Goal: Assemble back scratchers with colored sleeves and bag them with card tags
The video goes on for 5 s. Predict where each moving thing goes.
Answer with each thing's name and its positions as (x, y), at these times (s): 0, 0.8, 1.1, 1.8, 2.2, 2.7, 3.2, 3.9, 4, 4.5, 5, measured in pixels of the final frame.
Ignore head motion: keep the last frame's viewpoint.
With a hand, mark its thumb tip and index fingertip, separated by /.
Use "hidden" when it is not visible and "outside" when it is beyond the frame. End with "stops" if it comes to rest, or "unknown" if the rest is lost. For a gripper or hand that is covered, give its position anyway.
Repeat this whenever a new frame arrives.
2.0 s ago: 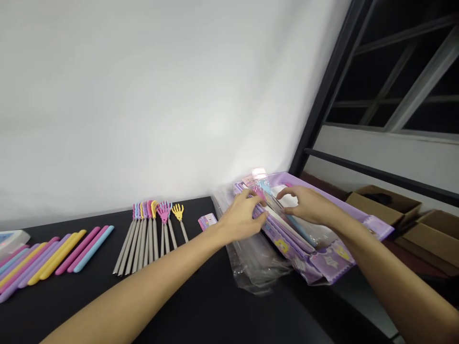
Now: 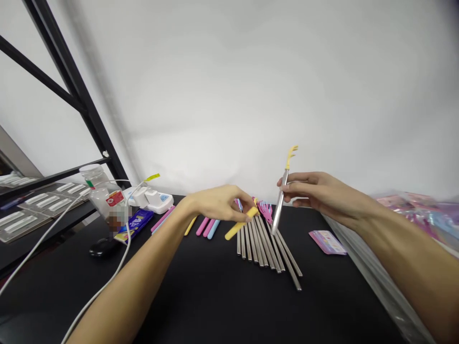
yellow-claw telescopic back scratcher: (283, 191) (312, 172) (337, 174) (320, 186) (291, 201) (292, 206) (307, 205) (312, 211) (310, 211) (299, 203) (306, 211)
yellow handle sleeve: (240, 224) (247, 226) (250, 224) (254, 208) (240, 203) (243, 201) (260, 208) (275, 209) (274, 208) (260, 203) (277, 209)
left hand: (249, 219)/(254, 217) (268, 223)/(260, 224) (274, 221)/(262, 222) (272, 213)/(260, 212) (255, 208)/(249, 212) (256, 208)/(256, 207) (267, 208)/(254, 221) (281, 214)/(270, 213) (280, 214)/(270, 211) (277, 206)/(265, 218) (281, 213)/(272, 210)
right hand: (279, 189)/(278, 189) (299, 180)/(295, 179) (312, 188)/(308, 184) (309, 186)/(302, 182) (298, 206)/(293, 202) (287, 210)/(296, 220) (300, 210)/(302, 217) (305, 213)/(314, 225) (302, 213)/(309, 225) (293, 209)/(302, 219) (294, 213)/(301, 226)

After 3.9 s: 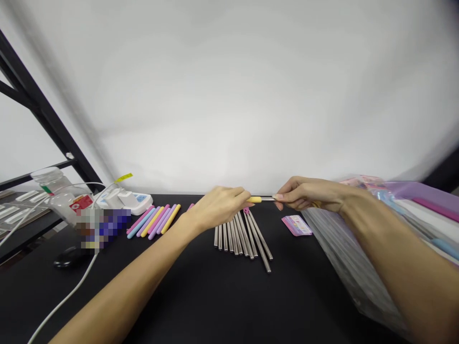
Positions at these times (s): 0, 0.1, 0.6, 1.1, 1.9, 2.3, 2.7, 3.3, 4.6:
yellow-claw telescopic back scratcher: (276, 199) (275, 199) (263, 193) (271, 200) (250, 196) (250, 197) (249, 193) (252, 188) (225, 179)
yellow handle sleeve: (247, 200) (247, 200) (232, 196) (249, 200) hidden hidden (185, 189) (165, 183) (75, 167)
left hand: (252, 204)/(244, 205) (251, 204)/(244, 203) (247, 197)/(238, 209) (252, 203)/(246, 201) (240, 201)/(234, 201) (233, 198)/(229, 202) (232, 195)/(232, 198) (219, 193)/(216, 189) (212, 177)/(209, 180)
right hand: (272, 201)/(282, 212) (270, 202)/(278, 212) (261, 198)/(271, 207) (263, 202)/(271, 214) (249, 201)/(250, 203) (247, 201)/(261, 208) (245, 195)/(261, 205) (264, 192)/(289, 199) (276, 191)/(296, 195)

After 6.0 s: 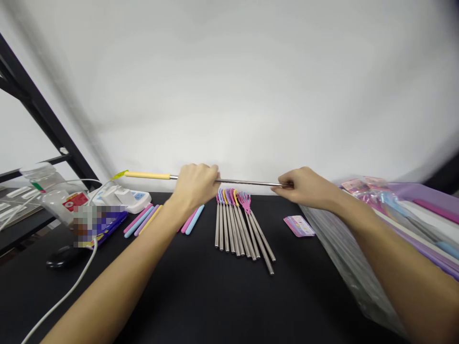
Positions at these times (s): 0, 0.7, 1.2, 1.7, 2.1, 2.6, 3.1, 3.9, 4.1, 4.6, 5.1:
yellow-claw telescopic back scratcher: (242, 182) (258, 181) (265, 184) (258, 188) (258, 189) (253, 189) (249, 182) (227, 172) (233, 179) (257, 188) (262, 191)
yellow handle sleeve: (148, 175) (172, 178) (230, 184) (238, 186) (213, 186) (184, 186) (133, 169) (96, 157) (114, 166) (189, 187) (248, 188)
left hand: (218, 178)/(214, 180) (217, 181)/(211, 182) (230, 186)/(222, 189) (245, 190)/(235, 190) (241, 191)/(230, 193) (234, 184)/(227, 187) (244, 177)/(230, 186) (189, 156)/(181, 172) (217, 168)/(207, 181) (236, 177)/(224, 189) (246, 180)/(234, 195)
right hand: (275, 189)/(293, 191) (277, 187)/(290, 192) (275, 187)/(279, 193) (255, 190)/(259, 196) (255, 191)/(268, 198) (257, 191)/(273, 200) (262, 190)/(281, 198) (289, 183)/(309, 190) (271, 189)/(289, 195) (270, 189)/(282, 195) (256, 194)/(263, 200)

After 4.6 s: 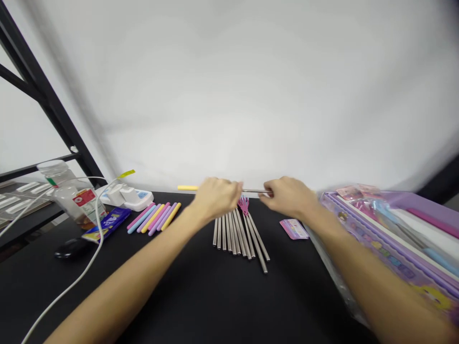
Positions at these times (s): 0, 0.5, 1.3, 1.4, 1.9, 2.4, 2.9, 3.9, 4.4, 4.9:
yellow-claw telescopic back scratcher: (255, 191) (260, 194) (280, 209) (278, 207) (271, 203) (256, 197) (243, 199) (237, 201) (244, 204) (240, 204)
yellow handle sleeve: (191, 188) (247, 191) (254, 206) (253, 205) (248, 202) (229, 196) (223, 198) hidden hidden hidden
clear plastic bag: hidden hidden hidden hidden (329, 231) (303, 200) (294, 204) (292, 199) (266, 179) (263, 174)
left hand: (235, 180)/(223, 191) (244, 183)/(233, 197) (260, 208)/(250, 209) (258, 207)/(249, 209) (254, 203)/(244, 204) (239, 198)/(233, 201) (232, 200)/(236, 199) (228, 204)/(234, 203) (236, 210)/(241, 208) (235, 208)/(239, 208)
right hand: (268, 193)/(279, 198) (254, 196)/(261, 202) (325, 218)/(327, 221) (334, 219)/(326, 219) (316, 196)/(320, 197) (282, 189)/(284, 191) (277, 195)/(270, 179) (273, 195)/(273, 191) (262, 176)/(273, 184) (262, 173)/(274, 183)

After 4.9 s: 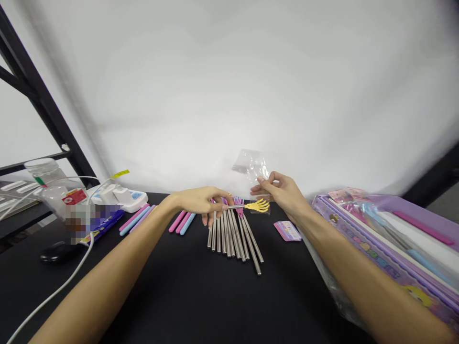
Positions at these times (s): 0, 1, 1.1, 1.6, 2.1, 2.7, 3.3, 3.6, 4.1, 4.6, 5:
yellow-claw telescopic back scratcher: (235, 206) (232, 191) (233, 191) (243, 195) (261, 186) (273, 186) (266, 177) (260, 177) (251, 187) (241, 217) (247, 235)
yellow handle sleeve: hidden (197, 208) (197, 209) (214, 210) (232, 199) (246, 196) (248, 198) (243, 202) (249, 219) (257, 258) (267, 284)
clear plastic bag: (258, 177) (266, 180) (267, 182) (273, 186) (273, 184) (282, 184) (266, 178) (257, 181) (250, 191) (249, 244) (257, 267)
left hand: (230, 210)/(234, 210) (230, 197)/(233, 191) (231, 198)/(233, 189) (241, 202)/(237, 207) (240, 199)/(234, 207) (237, 210)/(241, 204) (238, 217)/(242, 193) (237, 209)/(232, 201) (241, 197)/(233, 189) (237, 181)/(232, 171) (242, 202)/(238, 173)
right hand: (257, 176)/(269, 186) (256, 181)/(258, 186) (255, 183)/(258, 186) (247, 192)/(245, 194) (248, 195)/(245, 192) (252, 191)/(252, 187) (253, 183)/(252, 185) (247, 189)/(244, 188) (239, 216)/(240, 204) (246, 254)/(243, 239) (266, 233)/(266, 234)

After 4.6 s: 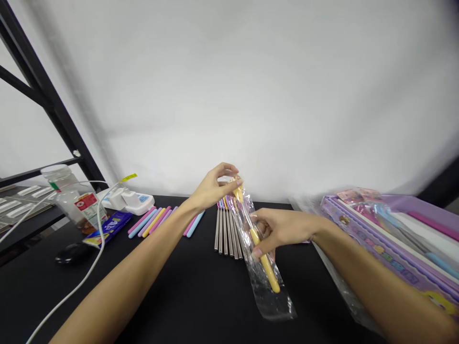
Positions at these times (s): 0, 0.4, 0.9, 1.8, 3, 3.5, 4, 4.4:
yellow-claw telescopic back scratcher: (248, 219) (255, 238) (262, 260) (261, 264) (259, 265) (259, 264) (258, 261) (259, 260)
yellow handle sleeve: (265, 261) (277, 288) (279, 314) (276, 316) (266, 317) (265, 316) stops
clear plastic bag: (257, 247) (265, 269) (268, 282) (265, 283) (259, 282) (258, 281) (257, 277) (260, 276)
pink and purple card tag: (297, 234) (297, 234) (297, 234) (279, 219) (260, 193) (259, 197) (261, 203) (259, 202)
left hand: (244, 183)/(238, 174) (249, 205)/(244, 175) (260, 224)/(259, 189) (263, 230)/(262, 193) (267, 231)/(259, 182) (267, 229)/(259, 185) (266, 226)/(256, 179) (266, 225)/(256, 177)
right hand: (255, 257)/(251, 241) (274, 235)/(274, 236) (310, 247)/(292, 223) (285, 226)/(270, 208) (261, 188)/(264, 188) (261, 197)/(261, 192) stops

